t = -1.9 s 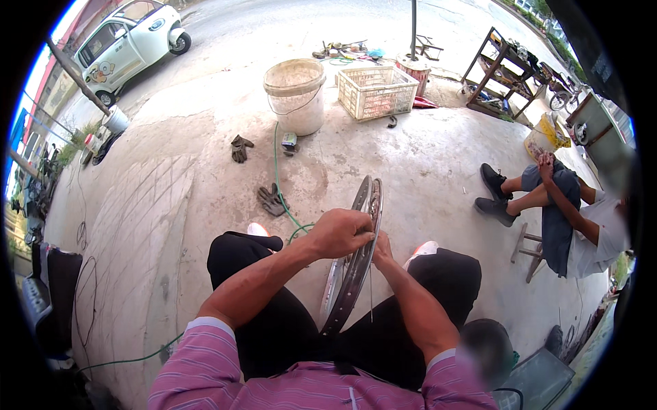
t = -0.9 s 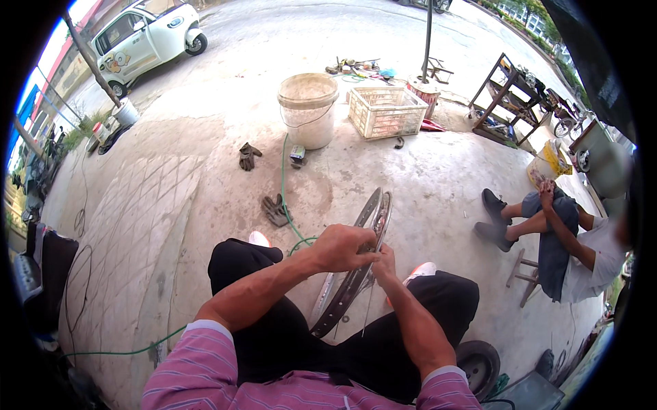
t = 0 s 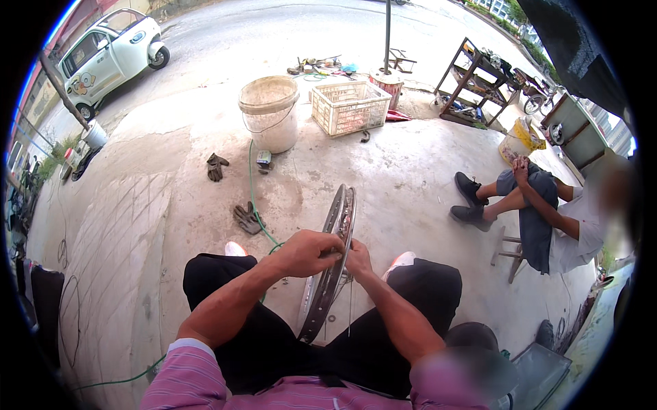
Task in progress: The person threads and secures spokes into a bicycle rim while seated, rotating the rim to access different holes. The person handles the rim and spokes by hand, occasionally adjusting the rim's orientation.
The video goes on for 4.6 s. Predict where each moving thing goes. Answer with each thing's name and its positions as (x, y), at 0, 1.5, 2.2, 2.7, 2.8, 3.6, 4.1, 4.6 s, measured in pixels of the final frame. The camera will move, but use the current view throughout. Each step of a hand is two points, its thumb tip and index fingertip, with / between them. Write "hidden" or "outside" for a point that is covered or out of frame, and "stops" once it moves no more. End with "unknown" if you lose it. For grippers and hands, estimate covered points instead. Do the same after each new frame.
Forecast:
left hand: (339, 258)/(341, 250) (322, 225)/(319, 232) (340, 233)/(337, 230) (339, 237)/(332, 233) (338, 239)/(333, 233) (336, 238)/(332, 231) (323, 216)/(325, 214) (332, 227)/(332, 220)

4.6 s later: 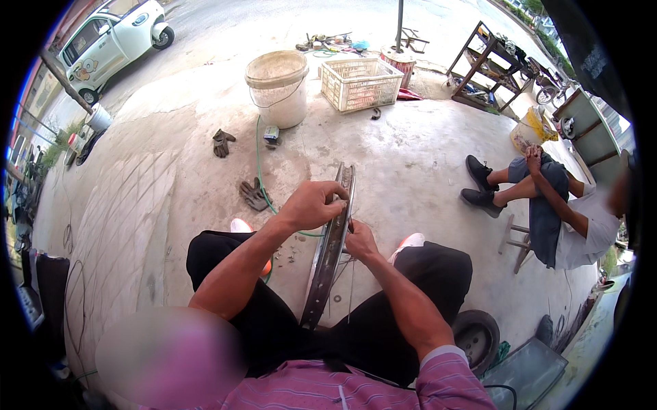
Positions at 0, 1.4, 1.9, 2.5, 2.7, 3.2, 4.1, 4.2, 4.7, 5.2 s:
metal bicycle wheel rim: (331, 246) (328, 247) (328, 247) (328, 247) (327, 247) (327, 246) (334, 248) (332, 250) (332, 246) (311, 242)
wheel hub with spokes: (345, 253) (343, 253) (343, 253) (343, 253) (342, 253) (341, 253) (336, 250) (335, 250) (333, 248) (325, 249)
left hand: (343, 204)/(343, 197) (341, 208)/(341, 201) (341, 207)/(341, 197) (340, 206)/(337, 201) (342, 205)/(342, 196) (337, 206)/(337, 199) (294, 195)/(294, 197) (283, 221)/(283, 221) (280, 245)/(279, 247) (299, 192)/(307, 195)
right hand: (337, 225)/(341, 230) (336, 229)/(341, 235) (335, 229)/(341, 235) (335, 228)/(341, 235) (334, 229)/(339, 235) (334, 229)/(340, 235) (339, 233)/(342, 238) (343, 233)/(343, 235) (339, 238)/(339, 236) (318, 228)/(325, 233)

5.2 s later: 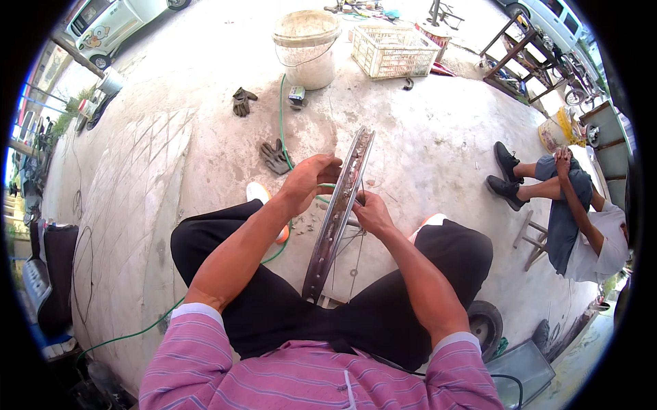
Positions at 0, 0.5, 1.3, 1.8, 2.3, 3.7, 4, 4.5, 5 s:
metal bicycle wheel rim: (338, 215) (330, 213) (323, 210) (316, 210) (303, 227) stops
wheel hub with spokes: (351, 223) (350, 228) (399, 210) (438, 188) (435, 186) (414, 189) (393, 197) (383, 194) (378, 187)
left hand: (331, 161)/(339, 165) (331, 172)/(332, 174) (317, 164)/(319, 167) (288, 165)/(293, 150) (236, 194)/(238, 184) (387, 213)/(392, 181) (381, 217)/(390, 182) (378, 214)/(383, 191) (375, 208)/(377, 182)
right hand: (346, 200)/(352, 206) (343, 202)/(350, 210) (432, 174)/(415, 181) (479, 161)/(463, 159) (476, 154)/(461, 153) (461, 150)/(445, 152) (443, 147)/(423, 151) (432, 139)/(412, 146) (417, 150)/(405, 157)

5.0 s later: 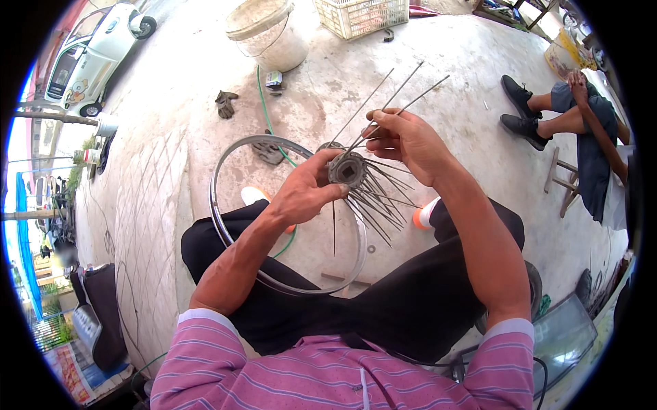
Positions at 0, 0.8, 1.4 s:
right hand: (378, 111)/(371, 121) (373, 159)/(364, 154) (366, 140)/(366, 139)

